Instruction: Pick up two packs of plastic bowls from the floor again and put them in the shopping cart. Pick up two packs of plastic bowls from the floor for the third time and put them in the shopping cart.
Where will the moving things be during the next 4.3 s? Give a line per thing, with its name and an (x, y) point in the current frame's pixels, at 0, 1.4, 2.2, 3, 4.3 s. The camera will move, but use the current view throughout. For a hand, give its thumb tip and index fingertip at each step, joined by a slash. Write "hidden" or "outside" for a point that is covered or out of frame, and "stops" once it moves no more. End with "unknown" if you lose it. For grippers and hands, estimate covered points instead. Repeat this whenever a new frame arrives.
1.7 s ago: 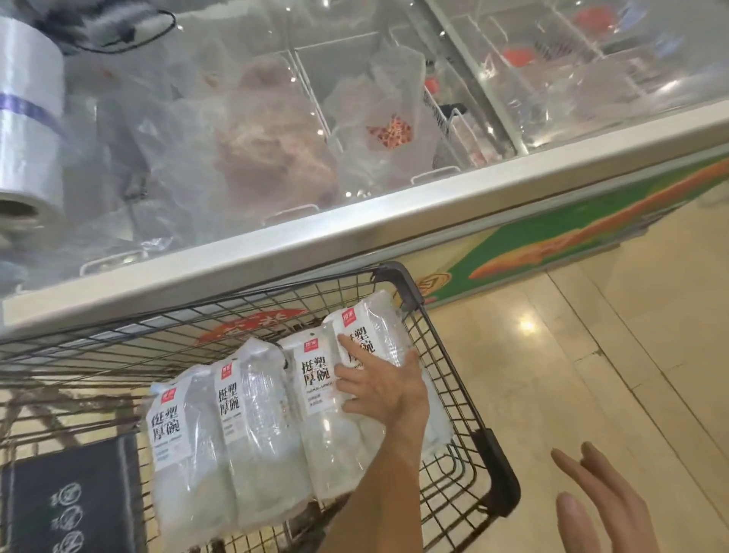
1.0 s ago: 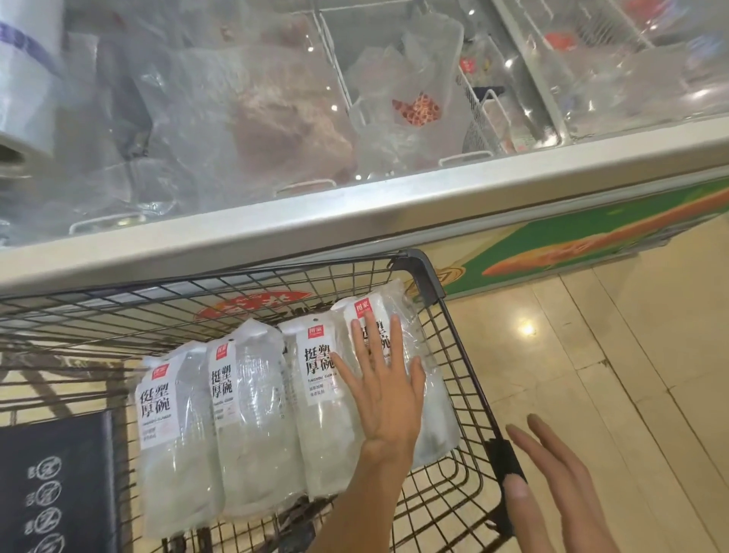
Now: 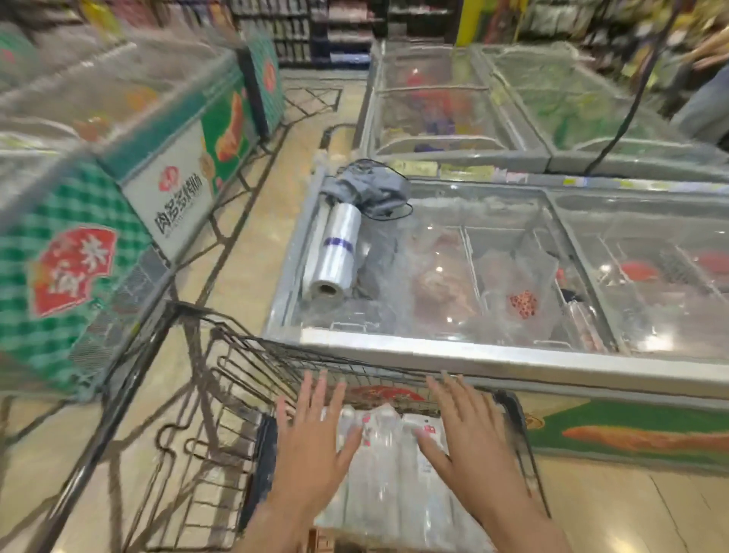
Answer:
left hand: (358, 422)/(340, 382) outside (130, 66)/(137, 60) (233, 43)/(236, 37) (318, 174)/(314, 166)
right hand: (418, 421)/(429, 379) outside/(39, 144) (160, 70)/(173, 54) (249, 40)/(262, 32) (321, 159)/(331, 165)

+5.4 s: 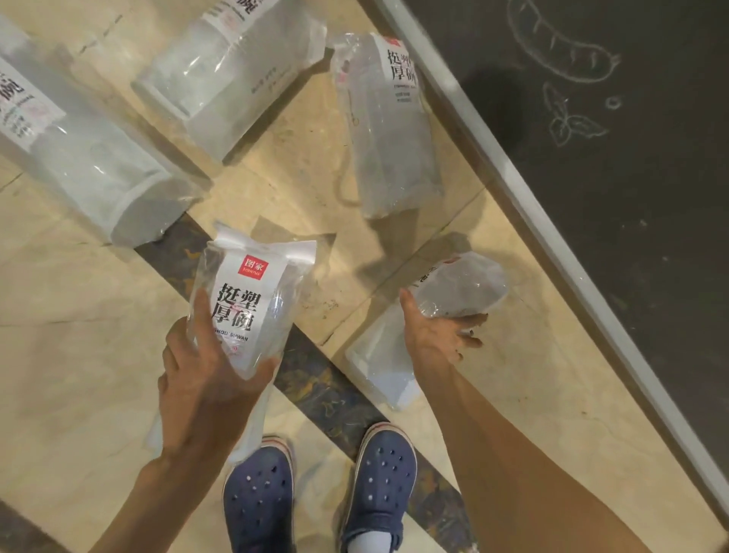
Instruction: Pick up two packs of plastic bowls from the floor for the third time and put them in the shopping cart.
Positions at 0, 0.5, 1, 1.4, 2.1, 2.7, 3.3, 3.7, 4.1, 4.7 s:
clear pack of plastic bowls: (424, 325) (448, 344) hidden hidden hidden hidden hidden hidden hidden hidden
left hand: (279, 364)/(207, 294) (293, 375)/(217, 278) unknown
right hand: (403, 290)/(485, 320) (440, 317)/(506, 322) unknown

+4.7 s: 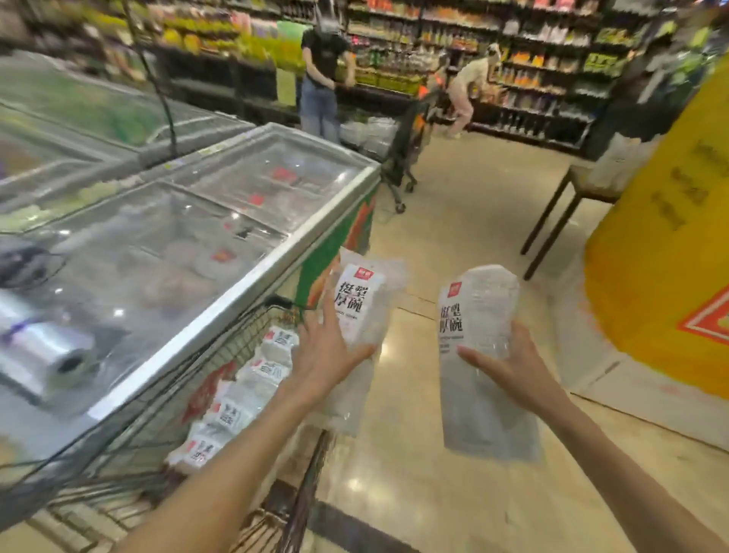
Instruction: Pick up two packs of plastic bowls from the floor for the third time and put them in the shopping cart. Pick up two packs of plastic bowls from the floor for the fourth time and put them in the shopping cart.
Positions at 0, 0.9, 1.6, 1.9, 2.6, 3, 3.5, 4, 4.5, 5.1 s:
clear pack of plastic bowls: (347, 340) (182, 418) (213, 459) (212, 451) (202, 456) (202, 456) (202, 456) (202, 456) hidden hidden
clear pack of plastic bowls: (484, 363) (272, 310) (258, 359) (254, 381) (238, 405) (228, 399) (228, 399) (228, 399) hidden hidden
left hand: (377, 346)/(329, 282) (205, 392)/(108, 403) (229, 432)/(168, 467) (212, 425)/(161, 462) (195, 449)/(162, 460) (145, 384)/(95, 379) outside unknown
right hand: (456, 354)/(486, 321) (255, 314)/(246, 283) (252, 365)/(235, 334) (236, 378)/(235, 355) (223, 392)/(224, 373) (208, 333)/(191, 315) (29, 340)/outside outside outside outside

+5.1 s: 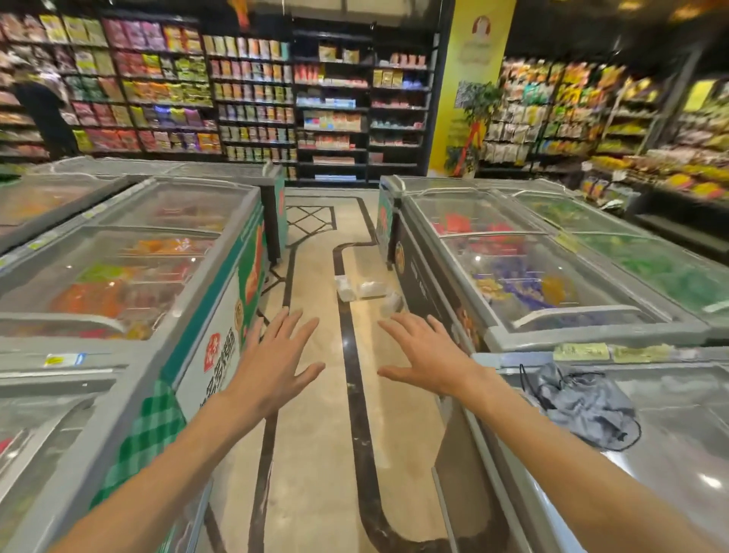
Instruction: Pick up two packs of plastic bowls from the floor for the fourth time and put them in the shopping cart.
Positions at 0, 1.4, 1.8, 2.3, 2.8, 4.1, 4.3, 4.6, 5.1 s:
clear pack of plastic bowls: (344, 288) (344, 288) (344, 288) (344, 288) (344, 288) (335, 277) (335, 277) (337, 275) (354, 244)
clear pack of plastic bowls: (372, 290) (372, 290) (372, 290) (372, 290) (372, 290) (372, 290) (372, 290) (370, 286) (373, 253)
left hand: (325, 358)/(316, 313) (333, 190)/(331, 182) (342, 187)/(341, 179) (351, 205)/(349, 201) (349, 259)/(339, 255) (342, 273)/(332, 268) (343, 274)/(333, 269) (345, 271)/(335, 266) (360, 239)/(355, 237)
right hand: (379, 367)/(381, 317) (354, 189)/(360, 179) (359, 183)/(367, 178) (369, 203)/(375, 201) (364, 243)/(371, 246) unknown

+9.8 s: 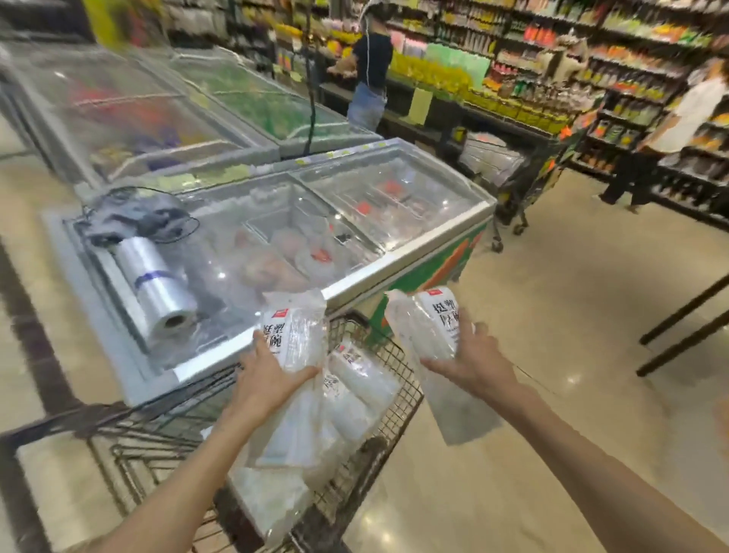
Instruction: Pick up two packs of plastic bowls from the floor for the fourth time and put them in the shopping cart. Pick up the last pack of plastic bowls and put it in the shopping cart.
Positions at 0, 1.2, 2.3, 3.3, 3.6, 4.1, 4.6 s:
clear pack of plastic bowls: (289, 379) (336, 361) (335, 376) hidden hidden hidden hidden
clear pack of plastic bowls: (444, 365) (369, 351) (370, 350) hidden hidden hidden hidden
left hand: (321, 364)/(254, 328) (346, 345)/(290, 352) (344, 354)/(304, 367) outside outside outside outside
right hand: (417, 361)/(460, 304) (353, 362)/(367, 323) (380, 349)/(378, 335) (56, 431)/(13, 380) outside outside outside

